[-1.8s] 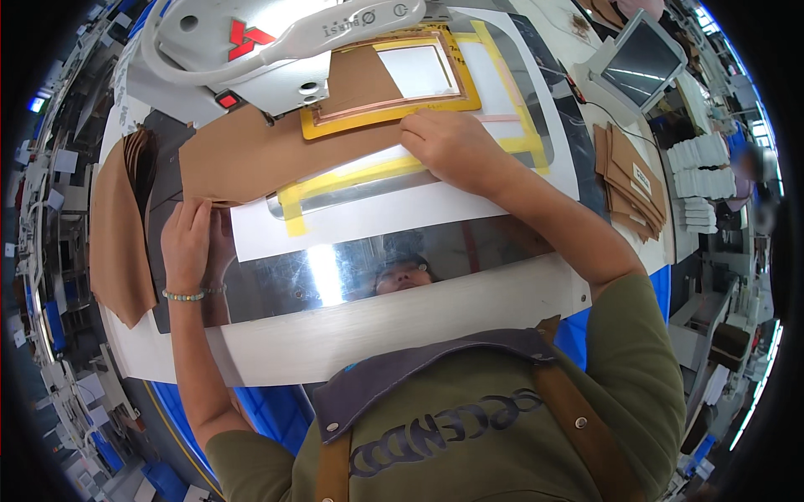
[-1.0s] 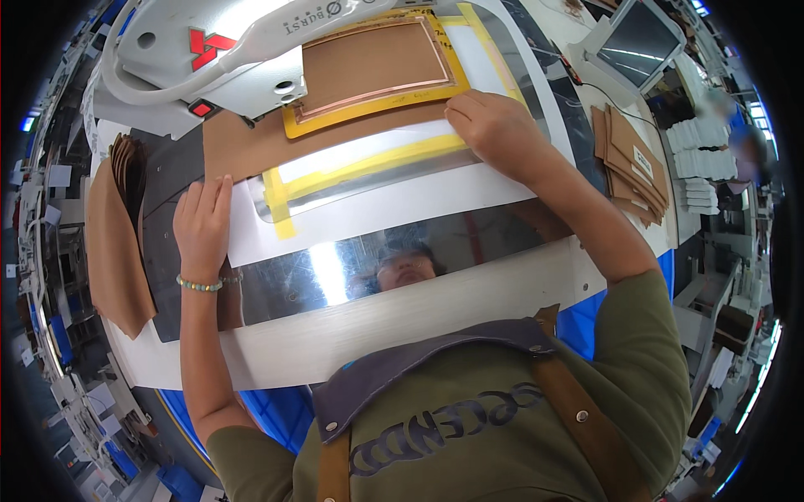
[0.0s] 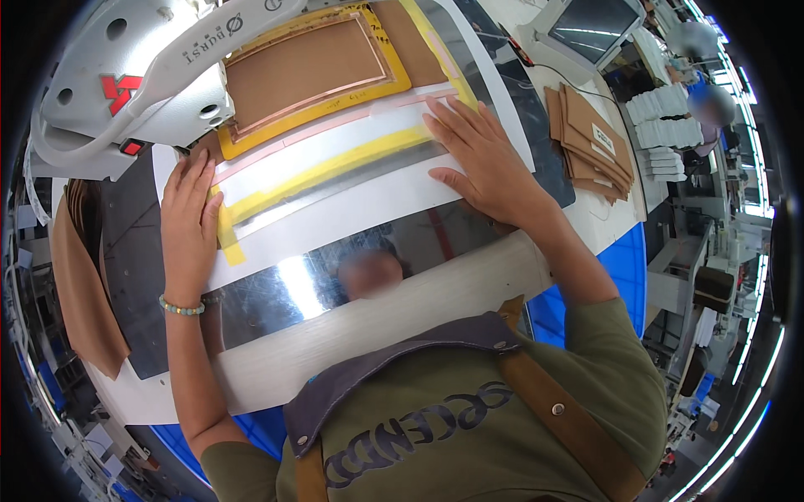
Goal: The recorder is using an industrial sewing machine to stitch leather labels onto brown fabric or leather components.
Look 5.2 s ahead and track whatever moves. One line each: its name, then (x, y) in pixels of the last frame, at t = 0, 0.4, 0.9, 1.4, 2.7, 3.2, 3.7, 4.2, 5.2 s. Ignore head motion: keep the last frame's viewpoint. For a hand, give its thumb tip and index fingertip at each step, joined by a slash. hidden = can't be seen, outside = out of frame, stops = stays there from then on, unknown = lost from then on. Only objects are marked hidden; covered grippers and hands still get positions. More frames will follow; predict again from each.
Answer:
large brown fabric panel: (312, 79) (316, 76) (302, 56) (298, 61) (291, 79) (282, 83) (289, 80) (336, 70) (336, 70)
brown pocket piece with white label: (595, 132) (595, 132) (595, 132) (595, 132) (595, 132) (595, 132) (595, 132) (595, 132) (591, 74)
left hand: (213, 194)/(211, 162) (215, 177)/(212, 143) (204, 143)/(199, 130) (188, 159)/(190, 143) (214, 206)/(202, 169) (218, 207)/(208, 168) (214, 205)/(203, 172) (200, 211)/(199, 178) (181, 221)/(177, 186)
right hand: (431, 171)/(431, 119) (440, 120)/(427, 79) (413, 55)/(407, 27) (429, 51)/(420, 48) (443, 122)/(434, 86) (448, 120)/(437, 85) (444, 119)/(434, 83) (450, 118)/(443, 82) (619, 89)/(616, 91)

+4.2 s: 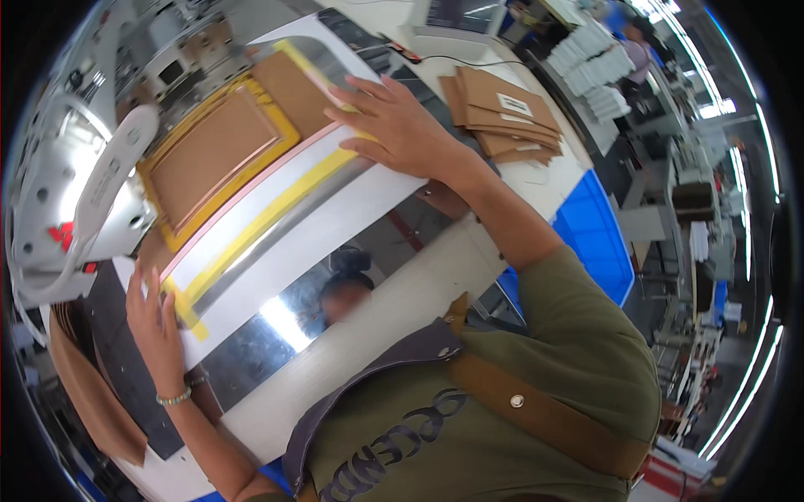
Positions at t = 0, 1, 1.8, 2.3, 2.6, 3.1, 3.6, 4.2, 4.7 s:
brown pocket piece with white label: (506, 100) (478, 48) (200, 162) (204, 158) (218, 145) (227, 139) (222, 140) stops
left hand: (165, 297)/(156, 269) (152, 311)/(140, 281) (165, 226)/(166, 197) (166, 223)/(168, 195) (159, 224)/(162, 204) (164, 216)/(165, 194) (160, 208)/(164, 180) (165, 203)/(163, 176) (160, 201)/(153, 166)
right hand: (353, 145)/(336, 112) (512, 50)/(510, 53) (203, 157)/(201, 159) (200, 172)/(198, 174) (196, 197)/(176, 207) (203, 206)/(186, 215) (196, 211)/(185, 220) (197, 206)/(182, 220) (203, 203)/(186, 215)

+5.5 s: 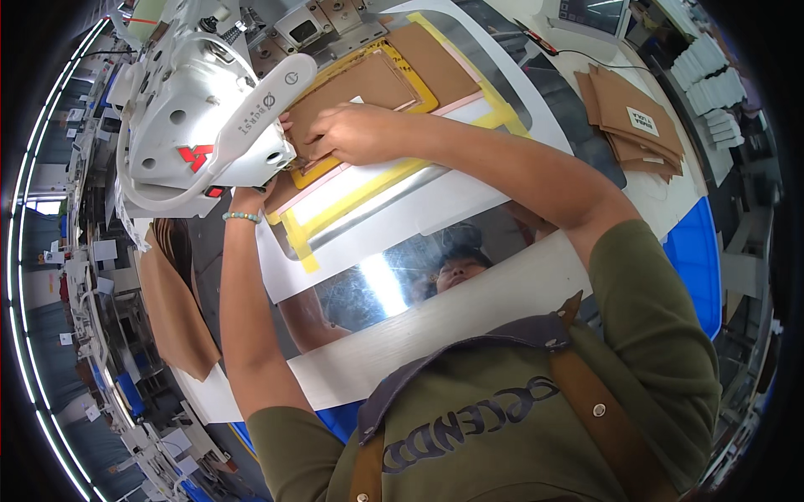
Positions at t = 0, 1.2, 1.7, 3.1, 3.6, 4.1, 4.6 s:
large brown fabric panel: (364, 105) (364, 105) (364, 105) (364, 105) (364, 105) (382, 165) (377, 167)
brown pocket piece with white label: (354, 100) (381, 169) (377, 168) (377, 168) (377, 168) (382, 160) (379, 160)
left hand: (288, 145)/(284, 114) (302, 243)/(304, 226) (444, 323)/(472, 303) (423, 323)/(433, 316) (345, 264)/(344, 238) (361, 210)/(354, 173) (370, 204)/(353, 169)
right hand: (332, 151)/(313, 161) (344, 170)/(328, 178) (544, 229)/(530, 218) (507, 281)/(482, 274) (477, 190)/(441, 178) (437, 133)/(414, 112) (437, 131)/(414, 114)

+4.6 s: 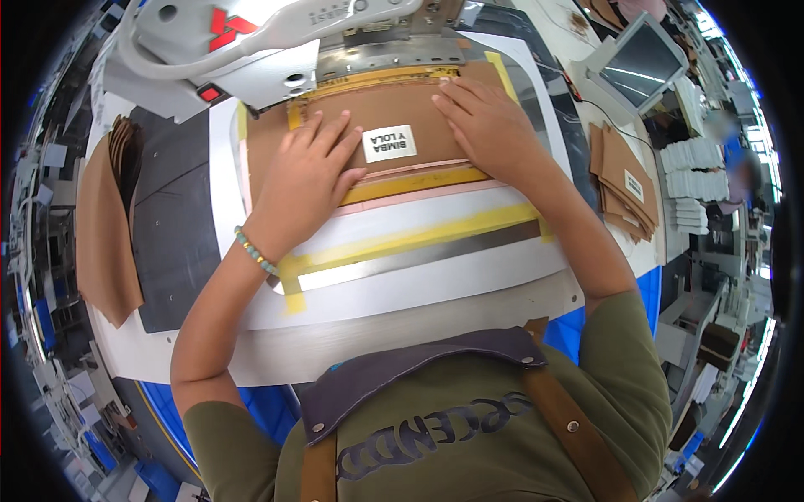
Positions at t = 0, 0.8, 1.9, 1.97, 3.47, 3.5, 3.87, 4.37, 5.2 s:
large brown fabric panel: (383, 136) (381, 134) (369, 134) (367, 134) (349, 127) (350, 127) (343, 124) (333, 107) (316, 90)
brown pocket piece with white label: (387, 131) (385, 131) (364, 132) (364, 131) (342, 119) (343, 119) (336, 116) (324, 101) (306, 92)
left hand: (359, 171)/(355, 130) (359, 166)/(353, 126) (405, 143)/(403, 112) (408, 141)/(405, 111) (391, 195)/(411, 149) (391, 194)/(411, 148) (385, 189)/(400, 144) (370, 168)/(389, 125) (345, 116)/(353, 89)
right hand: (453, 124)/(439, 100) (453, 117)/(443, 100) (446, 118)/(430, 99) (445, 118)/(429, 99) (449, 122)/(417, 107) (448, 122)/(416, 106) (441, 143)/(410, 119) (430, 141)/(405, 128) (552, 157)/(543, 137)

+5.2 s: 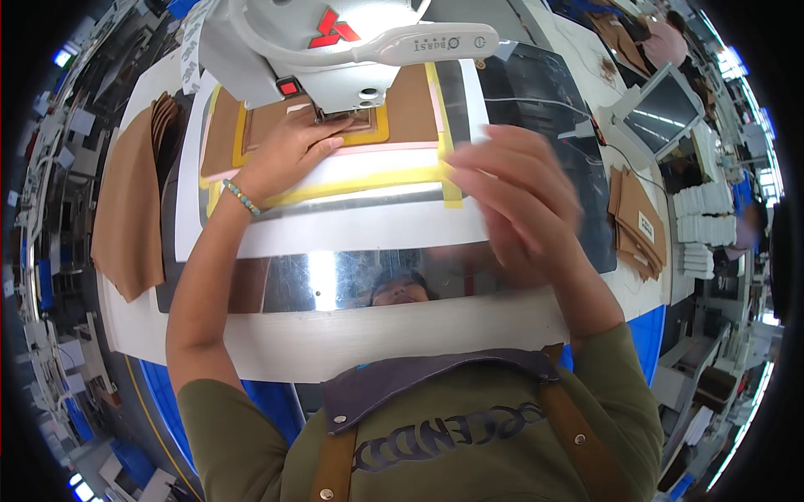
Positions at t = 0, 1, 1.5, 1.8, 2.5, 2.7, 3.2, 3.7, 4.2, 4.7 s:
large brown fabric panel: (320, 118) (340, 112) (420, 102) (424, 105) (341, 121) (258, 151) (195, 381) (223, 398) (209, 406) hidden
brown pocket piece with white label: (312, 119) (334, 110) (412, 97) (422, 97) (331, 118) (261, 148) (199, 388) (226, 403) (216, 412) hidden
left hand: (336, 146)/(347, 122) (236, 139)/(233, 115) (310, 122)/(302, 123) (315, 122)/(303, 118) (247, 139)/(242, 119) (175, 193)/(154, 162) (205, 437)/(184, 436) (220, 432)/(205, 438) (184, 390)/(181, 391) (325, 196)/(318, 172)

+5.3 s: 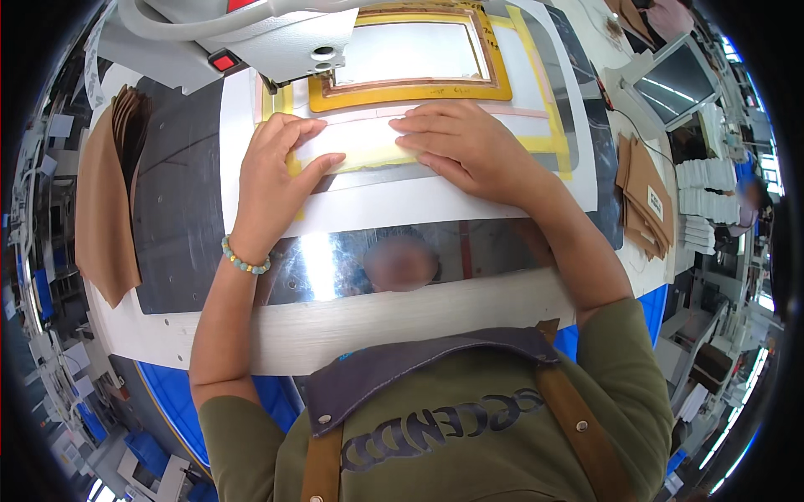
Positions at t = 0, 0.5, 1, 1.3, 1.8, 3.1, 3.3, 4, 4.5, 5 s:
translucent white strip: (358, 138) (360, 143) (352, 149) (343, 148) (513, 84) hidden hidden hidden hidden hidden
left hand: (335, 161)/(320, 137) (340, 168)/(323, 160) (327, 174)/(303, 159) (322, 168)/(306, 161) (300, 157)/(298, 124) (328, 145)/(314, 103) (330, 146)/(315, 104) (324, 142)/(310, 102) (333, 142)/(318, 103) (200, 107)/(184, 94)
right hand: (425, 159)/(403, 142) (426, 154)/(400, 141) (420, 138)/(401, 125) (365, 151)/(349, 132) (445, 22)/(446, 29) (474, 73)/(472, 74) (478, 78)/(475, 79) (473, 70)/(469, 80) (389, 67)/(372, 79) (442, 78)/(424, 75)

